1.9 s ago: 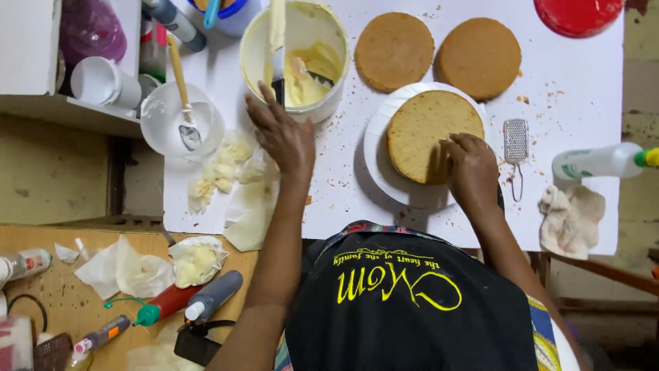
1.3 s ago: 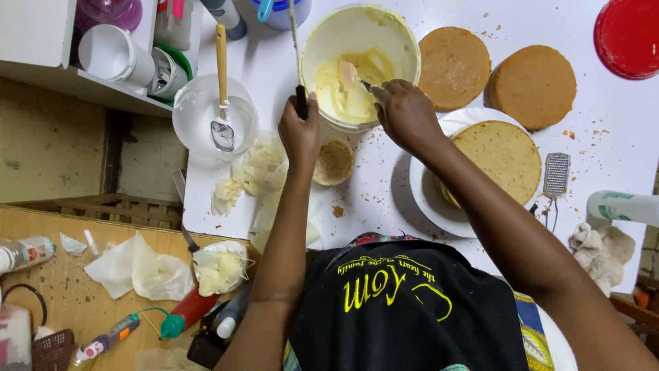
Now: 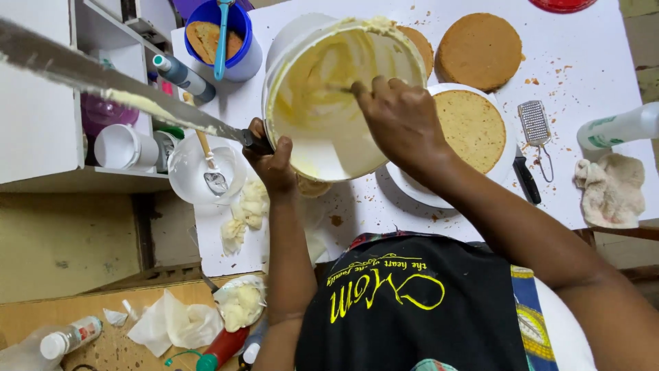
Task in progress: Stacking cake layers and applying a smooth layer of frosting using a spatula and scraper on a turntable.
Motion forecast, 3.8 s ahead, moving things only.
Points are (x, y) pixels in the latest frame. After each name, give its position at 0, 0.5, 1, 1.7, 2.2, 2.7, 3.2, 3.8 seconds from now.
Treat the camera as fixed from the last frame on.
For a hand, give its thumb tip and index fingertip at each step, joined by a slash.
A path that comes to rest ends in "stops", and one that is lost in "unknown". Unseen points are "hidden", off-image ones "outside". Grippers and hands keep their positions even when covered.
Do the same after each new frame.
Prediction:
white frosting bucket: (342, 95) (403, 116) (436, 127) (378, 104) (330, 117) (368, 104) (324, 78) (336, 104)
long metal icing spatula with black handle: (139, 95) (185, 147) (220, 174) (203, 152) (219, 155) (248, 107) (249, 87) (525, 102)
pink rubber spatula with black handle: (340, 89) (389, 94) (388, 134) (390, 110) (498, 142) (348, 95) stops
stained off-white cloth: (611, 190) (611, 190) (611, 190) (611, 190) (611, 190) (611, 190) (614, 183) (629, 197)
left hand: (289, 135)/(267, 138) (343, 157)/(316, 155) (382, 166)/(354, 172) (336, 146)/(319, 149) (300, 153)/(288, 165) (324, 127)/(307, 150) (275, 102)/(282, 123) (505, 185)/(481, 141)
right hand: (369, 93)/(370, 99) (432, 123)/(427, 120) (436, 160)/(422, 156) (453, 161)/(434, 141) (534, 180)/(529, 167) (552, 127)/(492, 97) (610, 199)/(616, 182) (497, 144)/(476, 144)

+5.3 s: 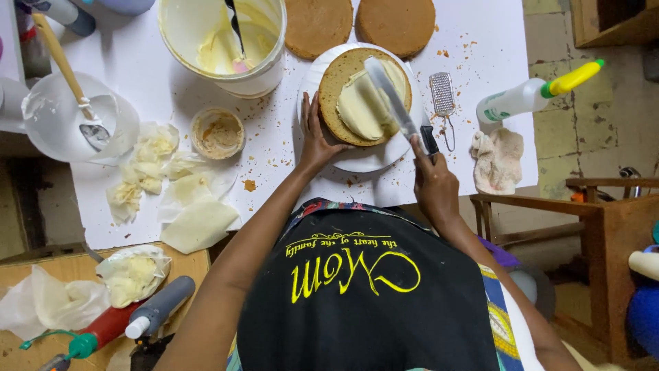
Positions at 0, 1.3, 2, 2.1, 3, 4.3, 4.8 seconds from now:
long metal icing spatula with black handle: (394, 105) (370, 110) (369, 123) (376, 104) (359, 106) (402, 104) (337, 127)
right hand: (419, 163)/(412, 137) (385, 157)/(381, 145) (406, 155)/(396, 144) (406, 139)/(397, 126) (391, 135)/(387, 132) (426, 153)/(421, 137) (373, 165)/(362, 155)

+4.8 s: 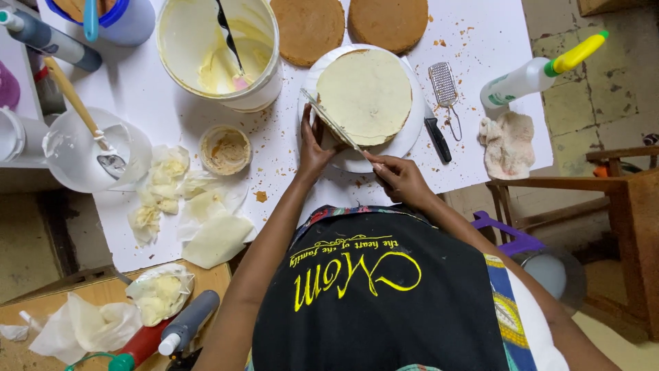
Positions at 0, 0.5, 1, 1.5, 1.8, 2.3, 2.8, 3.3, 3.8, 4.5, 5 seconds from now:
long metal icing spatula with black handle: (340, 131) (321, 58) (199, 55) (206, 71) stops
round brown cake layer: (388, 21) (388, 21) (388, 21) (392, 14) outside (438, 4) (375, 87) (374, 93) stops
spray bottle with yellow and green nozzle: (529, 78) (529, 78) (529, 78) (529, 78) (529, 78) (529, 78) (529, 78) (529, 78) (529, 78) (529, 78) (517, 101)
left hand: (351, 145)/(308, 104) (334, 139)/(331, 140) (229, 109)/(232, 117) (258, 107)/(247, 97) (332, 94)/(333, 75) (356, 90)/(351, 73) (349, 112)/(318, 84) (376, 122)/(366, 80) (380, 123)/(367, 87) (267, 115)/(234, 85) (229, 117)/(231, 126)
right hand: (378, 165)/(366, 157) (348, 93)/(334, 84) (438, 52)/(443, 40) (419, 14)/(417, 32) (431, 22)/(426, 27) (466, 34)/(459, 33) (409, 96)/(425, 68) (408, 106)/(425, 81) (391, 109)/(385, 101) (546, 64)/(634, 63) (513, 85)/(510, 60)

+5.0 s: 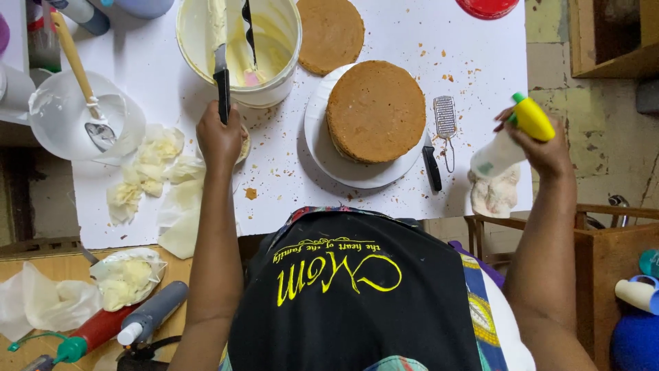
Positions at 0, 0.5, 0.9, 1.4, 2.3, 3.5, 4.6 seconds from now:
white frosting bucket: (240, 47) (240, 47) (240, 47) (240, 47) (257, 35) (278, 67) (305, 105)
long metal icing spatula with black handle: (219, 57) (223, 62) (231, 56) (310, 61) outside outside (42, 165)
pink rubber spatula with black handle: (250, 41) (250, 41) (250, 41) (250, 41) (253, 58) hidden (288, 116)
spray bottle with yellow and green nozzle: (510, 142) (470, 196) (515, 154) (517, 122) stops
left hand: (233, 106)/(234, 115) (238, 107)/(242, 116) (251, 114)/(250, 124) (331, 153)/(320, 144) (174, 24)/(176, 35) (200, 116)/(171, 70) (248, 159)/(217, 119)
right hand: (508, 127)/(509, 104) (446, 193)/(445, 175) (532, 119)/(544, 122) (478, 99)/(482, 83) (245, 25)/(241, 29) (291, 37)/(289, 48) (342, 129)/(336, 132)

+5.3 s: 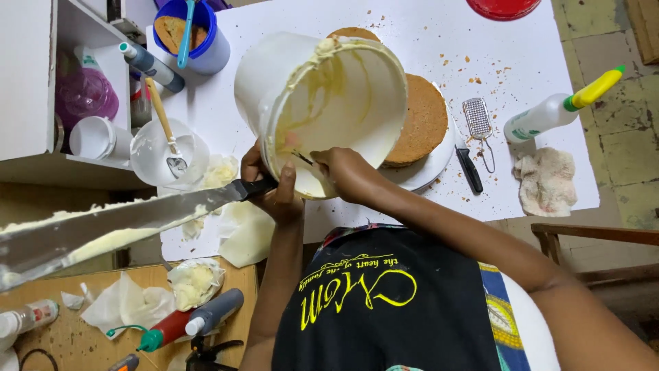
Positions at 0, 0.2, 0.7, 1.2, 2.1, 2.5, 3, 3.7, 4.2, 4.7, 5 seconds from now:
white frosting bucket: (322, 113) (324, 97) (281, 86) (292, 83) (276, 87) (268, 99) (281, 88) (280, 75) (260, 86) stops
long metal icing spatula with black handle: (139, 220) (139, 212) (124, 134) (145, 94) (128, 125) (128, 129) (161, 91) (199, 76) (309, 94) (424, 105) (417, 127)
pink rubber spatula with black handle: (299, 153) (291, 120) (339, 137) (386, 118) (353, 134) (418, 94) (287, 80) stops
stained off-white cloth: (545, 181) (545, 181) (545, 181) (545, 181) (545, 181) (545, 181) (545, 181) (544, 181) (528, 173) stops
left hand: (289, 166)/(261, 143) (280, 155)/(249, 140) (238, 128)/(207, 104) (262, 119)/(241, 93) (233, 110)/(205, 101) (227, 126)/(204, 116) (235, 101)/(225, 97) (228, 78)/(227, 75) (347, 113)/(340, 93) (391, 162)/(340, 106) (386, 164)/(347, 105)
right hand: (324, 169)/(315, 168) (312, 136)/(298, 127) (381, 154)/(359, 142) (428, 141)/(407, 114) (393, 172)/(382, 153) (440, 138)/(433, 114) (493, 120)/(491, 100) (533, 196)/(526, 192) (397, 144)/(387, 121) (460, 160)/(446, 136) (452, 174)/(444, 161)

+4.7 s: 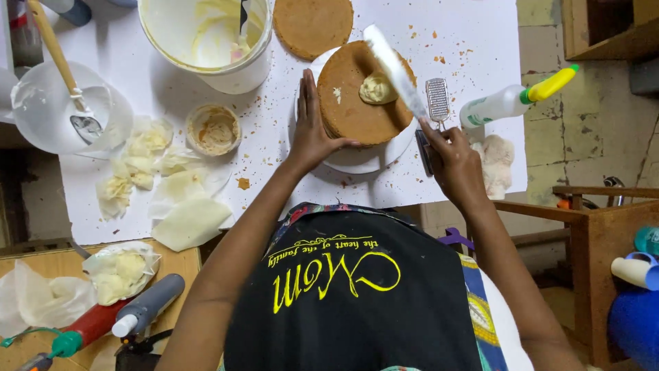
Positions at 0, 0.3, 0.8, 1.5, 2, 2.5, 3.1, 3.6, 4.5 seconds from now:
long metal icing spatula with black handle: (402, 85) (390, 107) (386, 124) (397, 105) (436, 92) (370, 115) (380, 100) (403, 124) (356, 117)
left hand: (360, 143)/(308, 73) (352, 143)/(315, 73) (351, 147)/(315, 77) (346, 142)/(317, 78) (344, 140)/(315, 77) (344, 140)/(316, 77) (343, 135)/(318, 79) (343, 135)/(318, 80) (339, 133)/(317, 85)
right hand: (432, 147)/(421, 121) (421, 161)/(414, 146) (420, 173)/(412, 154) (417, 162)/(412, 148) (451, 153)/(449, 136) (403, 172)/(398, 160) (415, 144)/(408, 132) (442, 167)/(435, 156) (393, 173)/(384, 154)

